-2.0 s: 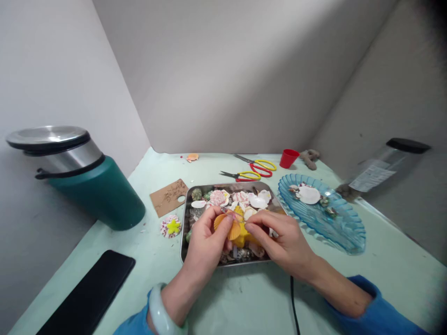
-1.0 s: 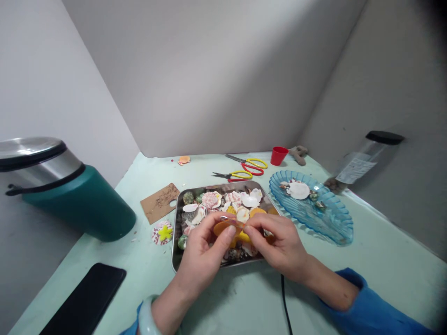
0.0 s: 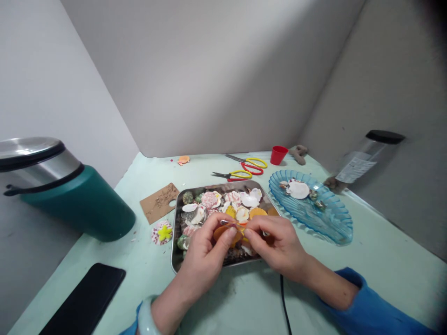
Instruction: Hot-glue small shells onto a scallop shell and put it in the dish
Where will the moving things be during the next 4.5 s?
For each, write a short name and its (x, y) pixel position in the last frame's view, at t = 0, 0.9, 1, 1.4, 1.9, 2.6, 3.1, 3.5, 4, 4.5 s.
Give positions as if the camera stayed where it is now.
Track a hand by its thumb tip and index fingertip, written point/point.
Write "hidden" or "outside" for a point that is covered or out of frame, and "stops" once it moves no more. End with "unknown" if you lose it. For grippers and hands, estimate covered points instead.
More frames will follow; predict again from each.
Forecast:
orange scallop shell with pin: (228, 233) (224, 237) (224, 237) (224, 238) (229, 236) (227, 235) (232, 227) (233, 238) (235, 243) (239, 227)
left hand: (235, 228)/(234, 227) (236, 227)/(231, 233) (235, 227)/(231, 235) (234, 228)/(230, 236) (234, 228)/(235, 231) (227, 223)/(229, 221) (235, 226)/(232, 225) (232, 224)/(235, 230) (244, 235)/(236, 210) (240, 232)/(239, 233)
right hand: (246, 230)/(253, 244) (243, 237)/(248, 251) (242, 238)/(247, 252) (241, 237)/(245, 252) (243, 229)/(252, 248) (241, 232)/(246, 240) (244, 228)/(248, 237) (238, 258)/(241, 240) (236, 268)/(228, 233) (238, 234)/(245, 226)

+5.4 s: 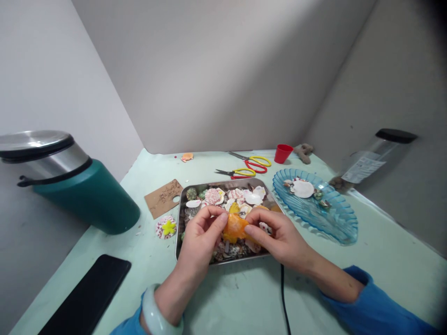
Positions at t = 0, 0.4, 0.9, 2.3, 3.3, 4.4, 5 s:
left hand: (230, 213)/(226, 219) (235, 218)/(231, 225) (232, 216)/(230, 221) (238, 225)/(235, 207) (240, 219)/(234, 211) (241, 223)/(235, 218) (241, 223)/(235, 226)
right hand: (247, 226)/(248, 233) (248, 218)/(248, 223) (248, 219)/(246, 225) (253, 217)/(252, 223) (247, 226)/(245, 230) (251, 223)/(249, 233) (250, 225)/(248, 228)

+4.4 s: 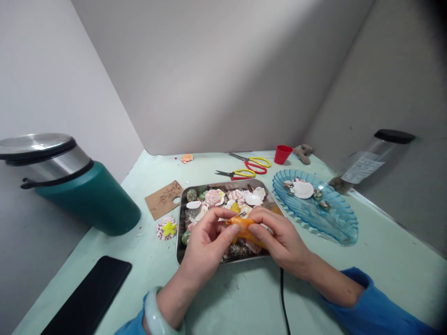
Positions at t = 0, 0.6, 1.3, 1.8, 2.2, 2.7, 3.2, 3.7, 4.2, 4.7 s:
left hand: (241, 224)/(235, 218) (241, 224)/(235, 227) (244, 225)/(234, 227) (239, 228)/(238, 226) (243, 230)/(239, 224) (245, 228)/(246, 223) (235, 218)/(234, 211) (237, 220)/(237, 220) (236, 221)/(233, 222) (241, 227)/(231, 210)
right hand: (251, 224)/(249, 234) (250, 226)/(248, 229) (247, 227)/(248, 226) (251, 227)/(247, 224) (254, 220)/(250, 226) (251, 219)/(248, 228) (246, 223)/(247, 231) (245, 223)/(245, 228) (243, 225)/(245, 232) (245, 223)/(248, 227)

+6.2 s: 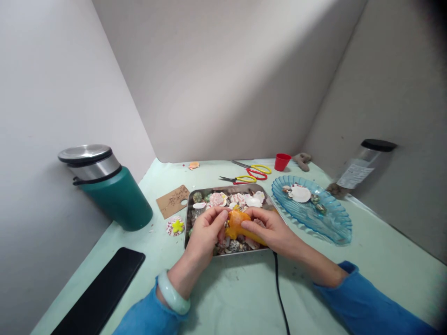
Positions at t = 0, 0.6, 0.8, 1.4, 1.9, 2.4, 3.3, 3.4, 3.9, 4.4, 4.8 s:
left hand: (230, 210)/(231, 213) (233, 212)/(231, 222) (233, 213)/(233, 220) (237, 215)/(235, 219) (238, 216)/(235, 221) (240, 218)/(234, 221) (235, 213)/(233, 219) (235, 212)/(231, 221) (241, 218)/(236, 224) (238, 218)/(237, 218) (237, 214)/(236, 202)
right hand: (239, 220)/(245, 227) (240, 221)/(246, 232) (240, 220)/(246, 230) (240, 220)/(245, 231) (240, 220)/(246, 228) (242, 218)/(246, 225) (245, 213)/(247, 222) (245, 214)/(246, 222) (244, 216)/(246, 226) (241, 223)/(241, 223) (246, 221)/(237, 220)

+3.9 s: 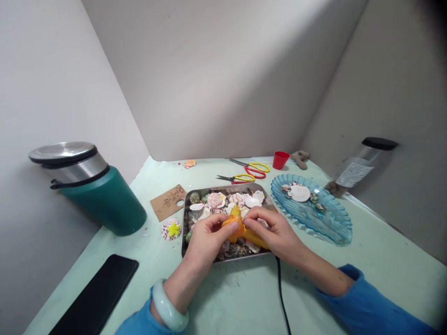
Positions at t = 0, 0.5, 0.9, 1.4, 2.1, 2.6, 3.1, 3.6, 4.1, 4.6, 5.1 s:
orange scallop shell with pin: (234, 226) (236, 221) (237, 226) (239, 219) (238, 223) (240, 219) (241, 219) (244, 224) (242, 224) (243, 219) (239, 222)
left hand: (242, 222)/(236, 228) (240, 222)/(237, 222) (238, 217)/(236, 204) (238, 217)/(241, 209) (238, 220)/(238, 220) (241, 220)/(239, 213) (239, 218)/(237, 213) (241, 223)/(245, 222) (238, 221)/(238, 228) (239, 219)/(237, 224) (238, 217)/(235, 224)
right hand: (245, 219)/(247, 230) (242, 228)/(242, 227) (247, 224)/(238, 224) (242, 226)/(238, 211) (237, 235)/(237, 212) (239, 230)/(240, 208) (239, 230)/(240, 207) (248, 223)/(239, 229) (247, 218)/(245, 221) (248, 215)/(247, 215) (232, 232)/(237, 214)

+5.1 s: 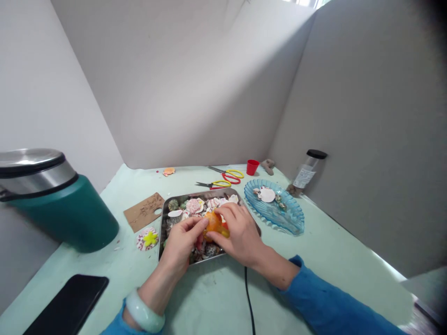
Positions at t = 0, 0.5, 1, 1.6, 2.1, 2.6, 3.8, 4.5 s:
orange scallop shell with pin: (213, 221) (272, 195) (268, 198) stops
yellow hot glue gun: (221, 233) (221, 233) (221, 233) (218, 233) (225, 229) (227, 230) (236, 209) (244, 213)
left hand: (212, 217)/(211, 225) (208, 213)/(209, 221) (210, 215)/(210, 221) (189, 213)/(191, 210) (195, 232)/(202, 225) (189, 213)/(192, 206) (177, 215)/(181, 215) (179, 219)/(181, 221)
right hand: (208, 233)/(213, 216) (269, 196)/(276, 191) (268, 195)/(274, 191) (226, 239)/(228, 232) (231, 235)/(232, 230) (235, 223)/(235, 224) (240, 214)/(232, 207) (230, 227)/(227, 217)

